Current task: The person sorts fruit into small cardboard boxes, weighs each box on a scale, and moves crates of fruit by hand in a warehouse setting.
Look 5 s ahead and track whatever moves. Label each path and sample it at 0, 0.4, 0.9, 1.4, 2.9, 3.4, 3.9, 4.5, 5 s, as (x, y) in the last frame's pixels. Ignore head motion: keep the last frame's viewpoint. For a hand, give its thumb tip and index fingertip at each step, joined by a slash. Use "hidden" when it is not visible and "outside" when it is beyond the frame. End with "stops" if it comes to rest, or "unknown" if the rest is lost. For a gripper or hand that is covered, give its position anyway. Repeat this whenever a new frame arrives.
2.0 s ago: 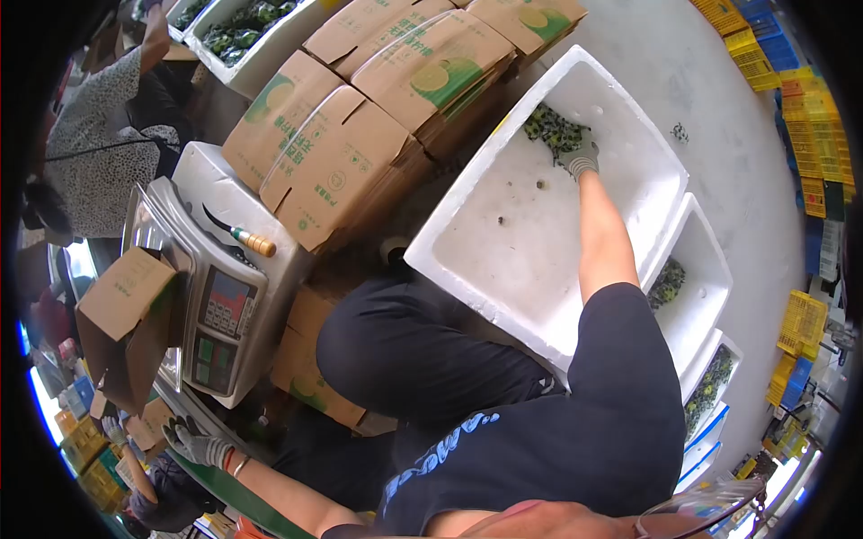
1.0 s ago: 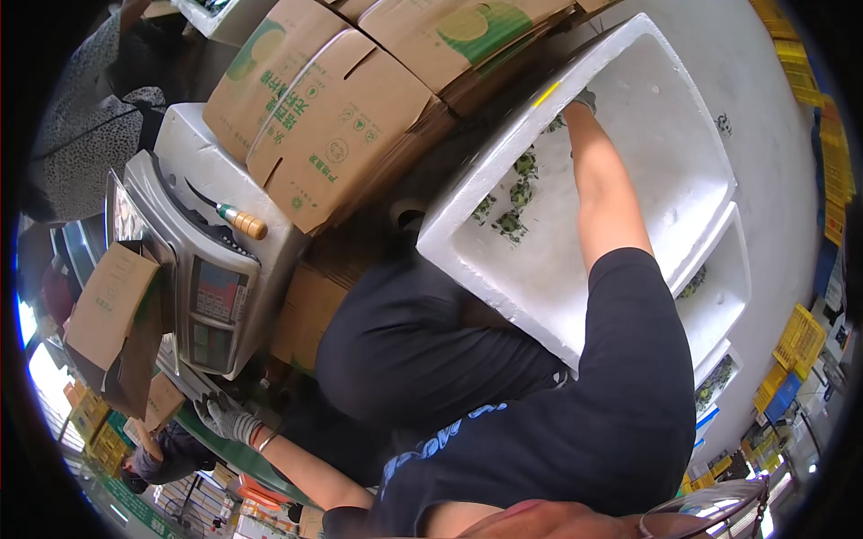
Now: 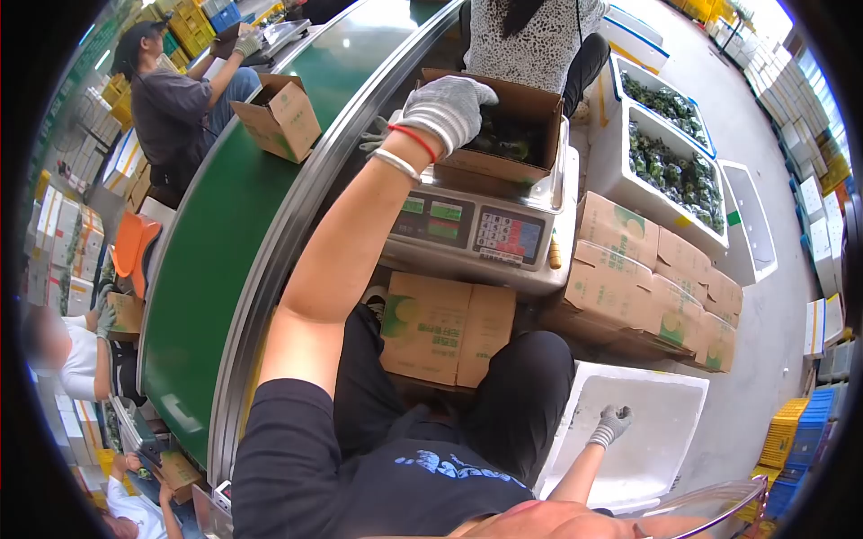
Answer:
small cardboard box with green print: (496, 128) (499, 131) (481, 128) (491, 115) (488, 138) (496, 120) (489, 111) (484, 108) (279, 160)
handful of plastic-wrapped limes: (622, 412) (629, 301) (519, 107) (499, 98) hidden hidden hidden hidden hidden
left hand: (475, 106)/(485, 98) (475, 101)/(478, 101) (439, 71)/(438, 68) (447, 76)/(441, 74) (515, 109)/(496, 92) (484, 99)/(474, 95) (436, 125)/(426, 103) (422, 93)/(431, 113) (205, 156)/(209, 156)
right hand: (613, 407)/(626, 406) (619, 315)/(651, 286) (522, 121)/(522, 91) (513, 86)/(512, 62) (563, 413)/(572, 409) (616, 318)/(624, 299) (516, 141)/(531, 100) (529, 171)/(522, 141) (288, 225)/(283, 191)

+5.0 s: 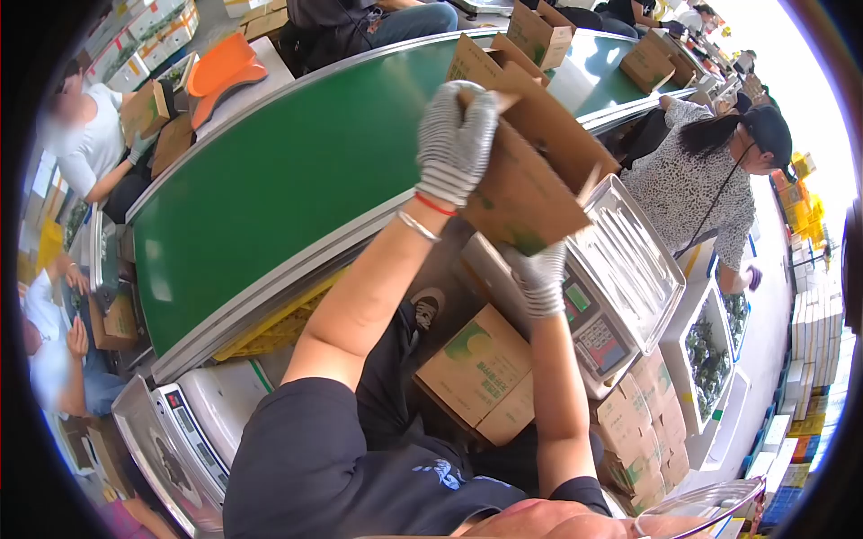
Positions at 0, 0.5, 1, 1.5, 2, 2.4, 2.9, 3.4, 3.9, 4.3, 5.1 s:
small cardboard box with green print: (533, 168) (438, 92) (438, 101) stops
small cardboard box with green print: (481, 373) (481, 373) (488, 372) (525, 376) (516, 395) (525, 381) (518, 360) (504, 363) (506, 360) (513, 364) (553, 341)
left hand: (495, 100)/(474, 93) (461, 139)/(405, 98) (490, 320)/(474, 296) (491, 334)/(491, 332) (497, 382)/(499, 360) (502, 382)/(510, 380) (510, 362)/(504, 334) (490, 342)/(473, 305) (499, 343)/(496, 313) (523, 361)/(558, 357) (553, 335)/(551, 301)
right hand: (499, 236)/(518, 202) (446, 211)/(480, 176) (523, 383)/(562, 386) (588, 408)/(608, 402) (539, 438)/(582, 406) (558, 397)/(608, 393) (531, 400)/(545, 392) (541, 402)/(566, 377) (542, 378)/(572, 362) (548, 379)/(575, 371) (434, 538)/outside

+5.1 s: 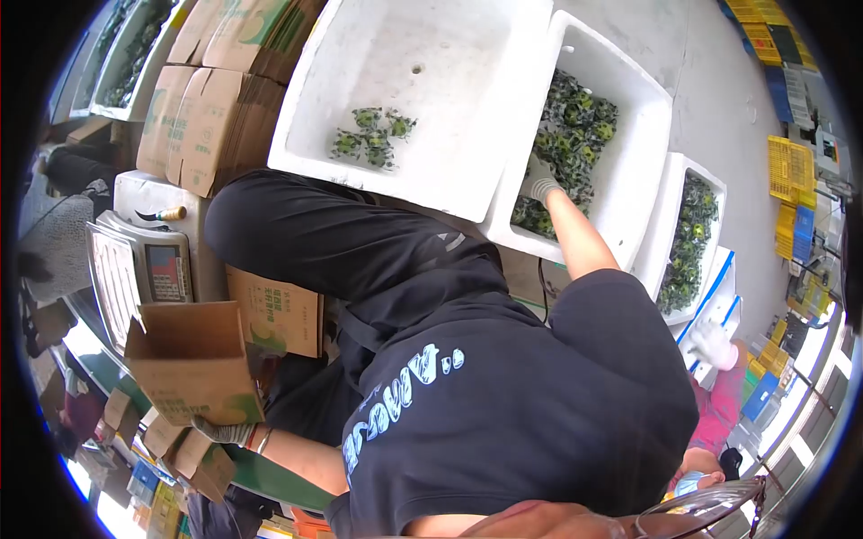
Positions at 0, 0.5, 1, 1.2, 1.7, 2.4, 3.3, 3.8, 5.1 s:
small cardboard box with green print: (196, 364) (227, 357) (230, 342) (228, 342) (246, 324) (273, 303) (277, 318) (290, 301) (275, 286)
handful of plastic-wrapped limes: hidden hidden (545, 143) (561, 168) (558, 175) (273, 304) (277, 308) (281, 308) (283, 304)
handful of plastic-wrapped limes: (380, 135) (380, 135) (380, 135) (380, 135) (380, 135) (380, 135) (371, 128) (345, 95) (241, 289)
plastic-wrapped lime: (347, 144) (347, 144) (347, 144) (347, 144) (347, 144) (347, 144) (347, 144) (347, 144) (252, 131)
left hand: (194, 415)/(187, 399) (238, 382)/(239, 354) (238, 369)/(239, 342) (242, 367)/(245, 340) (255, 371)/(256, 341) (284, 322)/(289, 298) (264, 333)/(271, 302) (269, 343)/(271, 311) (260, 343)/(257, 308)
right hand: (513, 186)/(527, 155) (546, 154)/(563, 150) (537, 151)/(555, 139) (553, 163)/(574, 151) (545, 172)/(559, 168) (298, 149)/(282, 116) (377, 148)/(357, 129) (328, 113)/(324, 85) (258, 139)/(245, 109)

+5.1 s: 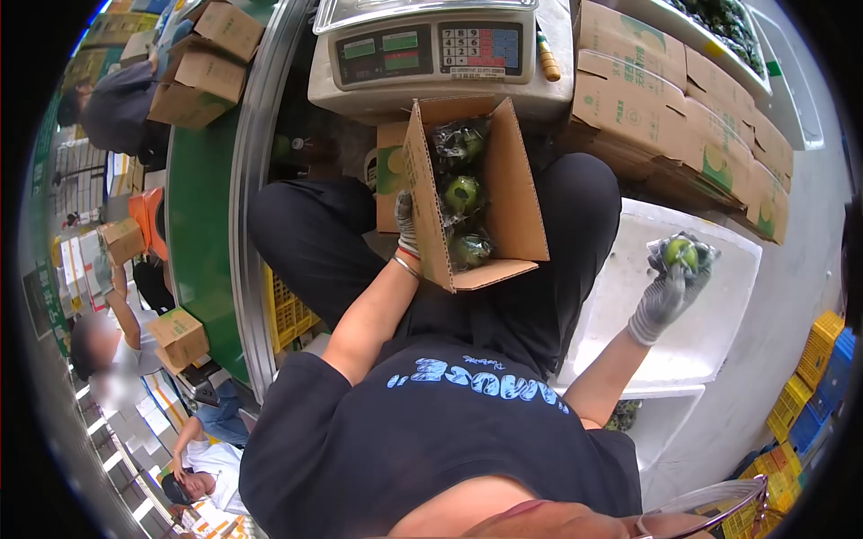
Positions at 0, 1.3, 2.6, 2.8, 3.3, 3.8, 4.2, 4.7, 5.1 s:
small cardboard box with green print: (472, 193) outside outside outside outside outside outside hidden hidden
white foam crate with drain holes: (667, 296) (667, 296) (696, 296) (697, 292) (729, 308) (802, 387) hidden hidden hidden
handful of plastic-wrapped limes: (464, 216) outside hidden hidden hidden hidden hidden hidden hidden
handful of plastic-wrapped limes: (460, 146) outside hidden hidden hidden hidden hidden hidden hidden
left hand: (409, 188)/(447, 176) outside (477, 179)/(478, 151) (475, 179)/(479, 147) (503, 175)/(503, 134) (676, 35)/(655, 43) (724, 84)/(693, 79) (836, 201)/(831, 196) unknown
right hand: (674, 260)/(694, 240) (496, 53)/outside (631, 319)/(648, 326) (628, 318)/(643, 322) (651, 335)/(649, 330) (771, 429)/(767, 420) unknown

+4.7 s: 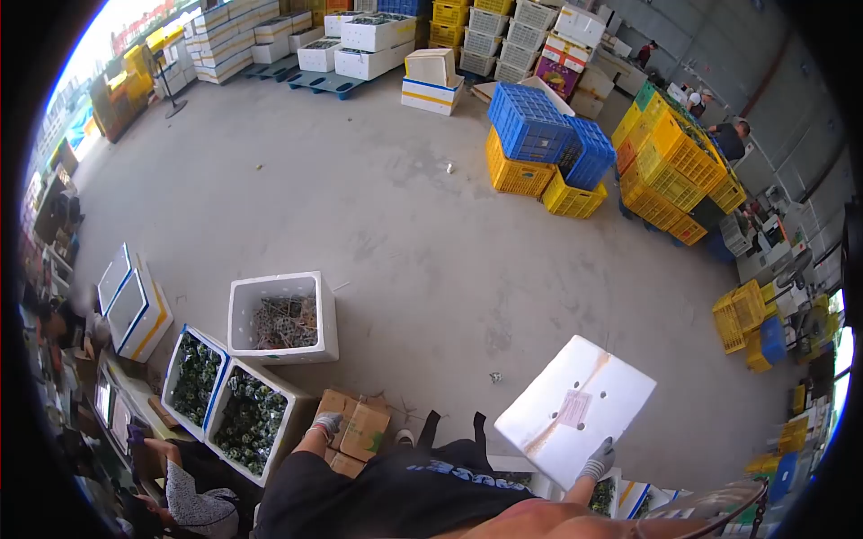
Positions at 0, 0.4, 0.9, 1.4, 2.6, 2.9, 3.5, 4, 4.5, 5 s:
white foam crate with drain holes: (576, 411) (593, 334) (498, 164) (487, 120) (427, 64) (442, 84) (456, 94) (457, 84) (467, 82) (467, 82)
left hand: (342, 419)/(341, 424) (442, 274)/(438, 274) (368, 179)/(365, 192) (419, 67)/(419, 72) (392, 35)/(390, 37) (405, 37)/(401, 39) (412, 47)/(408, 51) (370, 46)/(367, 48) (343, 24)/(339, 25) (344, 27)/(342, 29)
right hand: (609, 438)/(603, 447) (624, 335)/(617, 349) (559, 145)/(551, 154) (522, 95)/(510, 101) (460, 46)/(456, 52) (468, 54)/(467, 62) (433, 62)/(440, 64) (413, 42)/(413, 45) (389, 30)/(389, 34) (389, 31)/(388, 34)

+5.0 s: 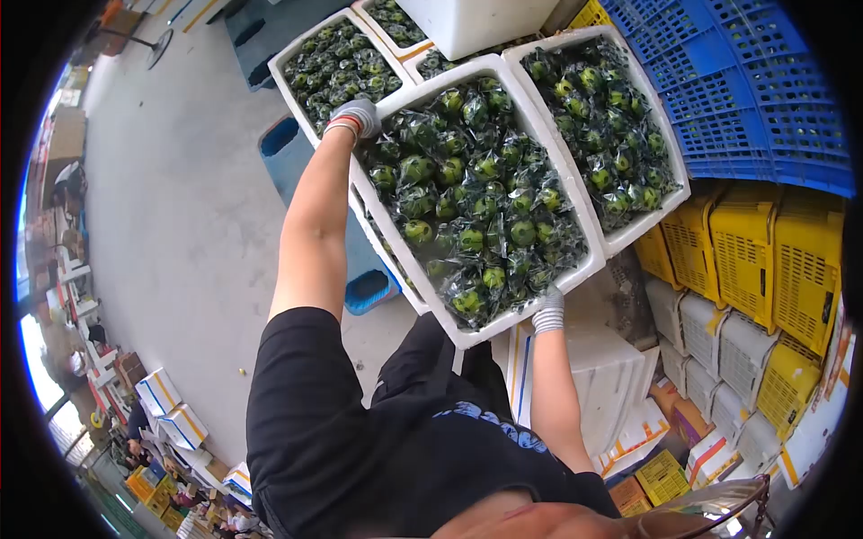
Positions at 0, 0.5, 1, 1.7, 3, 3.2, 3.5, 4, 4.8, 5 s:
white foam crate full of wrapped limes: (475, 199) (441, 275) (446, 266) (441, 264) (388, 348) (354, 403) (346, 463) (355, 507) outside outside
left hand: (374, 125)/(369, 119) (329, 316)/(321, 306) (321, 254)/(339, 258) (328, 214)/(344, 228) (347, 420)/(351, 411) (361, 467)/(364, 457) (379, 511)/(380, 502) (410, 534)/(406, 530) outside outside
right hand: (543, 275)/(536, 270) (548, 285)/(545, 279) (562, 272)/(558, 269) (575, 253)/(558, 247) (351, 325)/(362, 321) (306, 384)/(321, 376) (282, 448)/(295, 442) (298, 510)/(308, 506) (312, 537)/(317, 536) outside

